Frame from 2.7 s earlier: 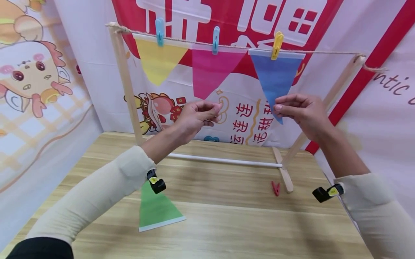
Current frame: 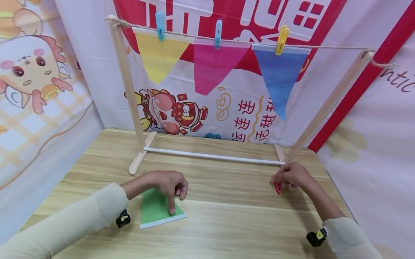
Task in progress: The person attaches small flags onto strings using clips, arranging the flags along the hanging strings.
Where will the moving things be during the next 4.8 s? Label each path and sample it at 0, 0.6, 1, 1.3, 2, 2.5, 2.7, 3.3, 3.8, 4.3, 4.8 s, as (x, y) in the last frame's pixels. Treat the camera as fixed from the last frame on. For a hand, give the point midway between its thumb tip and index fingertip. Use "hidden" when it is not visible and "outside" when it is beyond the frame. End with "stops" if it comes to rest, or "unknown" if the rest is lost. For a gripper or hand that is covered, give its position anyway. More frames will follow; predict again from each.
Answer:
green triangular flag: (158, 207) (162, 205) (168, 200) (172, 195) (180, 185) (186, 184) (189, 182) (193, 171) (202, 158) (209, 142) (212, 127)
red clothespin: (278, 189) (279, 189) (280, 187) (278, 185) (276, 181) (276, 177) (275, 173) (270, 160) (272, 151) (280, 139) (285, 129)
left hand: (175, 204) (177, 201) (182, 193) (184, 186) (191, 173) (190, 168) (193, 166) (195, 152) (202, 142) (204, 124) (205, 109)
right hand: (271, 179) (269, 183) (266, 181) (265, 179) (269, 170) (269, 168) (268, 164) (266, 154) (268, 141) (275, 130) (281, 120)

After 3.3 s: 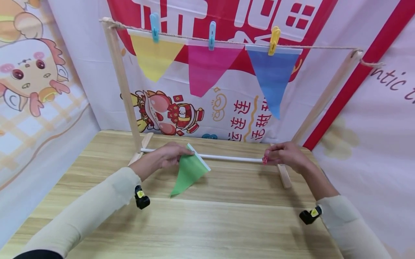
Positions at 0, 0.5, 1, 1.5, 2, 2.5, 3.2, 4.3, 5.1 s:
green triangular flag: (190, 171) (199, 158) (205, 142) (209, 127) (214, 122) (221, 115) (237, 107) (256, 99) (268, 94)
red clothespin: (265, 159) (267, 150) (275, 138) (280, 127) (283, 119) (285, 111) (290, 98) (300, 77) (301, 60)
left hand: (191, 153) (199, 142) (200, 124) (201, 110) (207, 104) (213, 96) (229, 85) (247, 76) (258, 73)
right hand: (262, 153) (264, 140) (270, 129) (276, 119) (278, 110) (280, 101) (285, 88) (298, 63) (301, 46)

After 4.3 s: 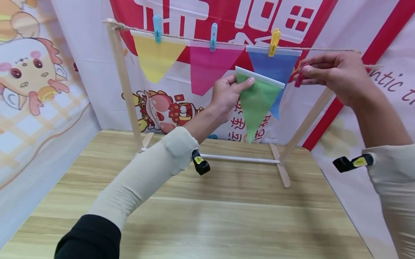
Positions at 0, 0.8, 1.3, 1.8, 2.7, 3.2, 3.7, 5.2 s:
green triangular flag: (257, 99) (269, 95) (279, 98) (289, 99) (307, 87) (319, 84) (319, 83) (322, 78)
red clothespin: (300, 78) (301, 62) (306, 56) (312, 49) (323, 38) (326, 38) (331, 37) (328, 45)
left hand: (248, 76) (259, 73) (270, 75) (279, 76) (294, 63) (302, 62) (302, 62) (305, 56)
right hand: (298, 64) (301, 47) (308, 41) (314, 33) (325, 21) (332, 18) (337, 17) (331, 22)

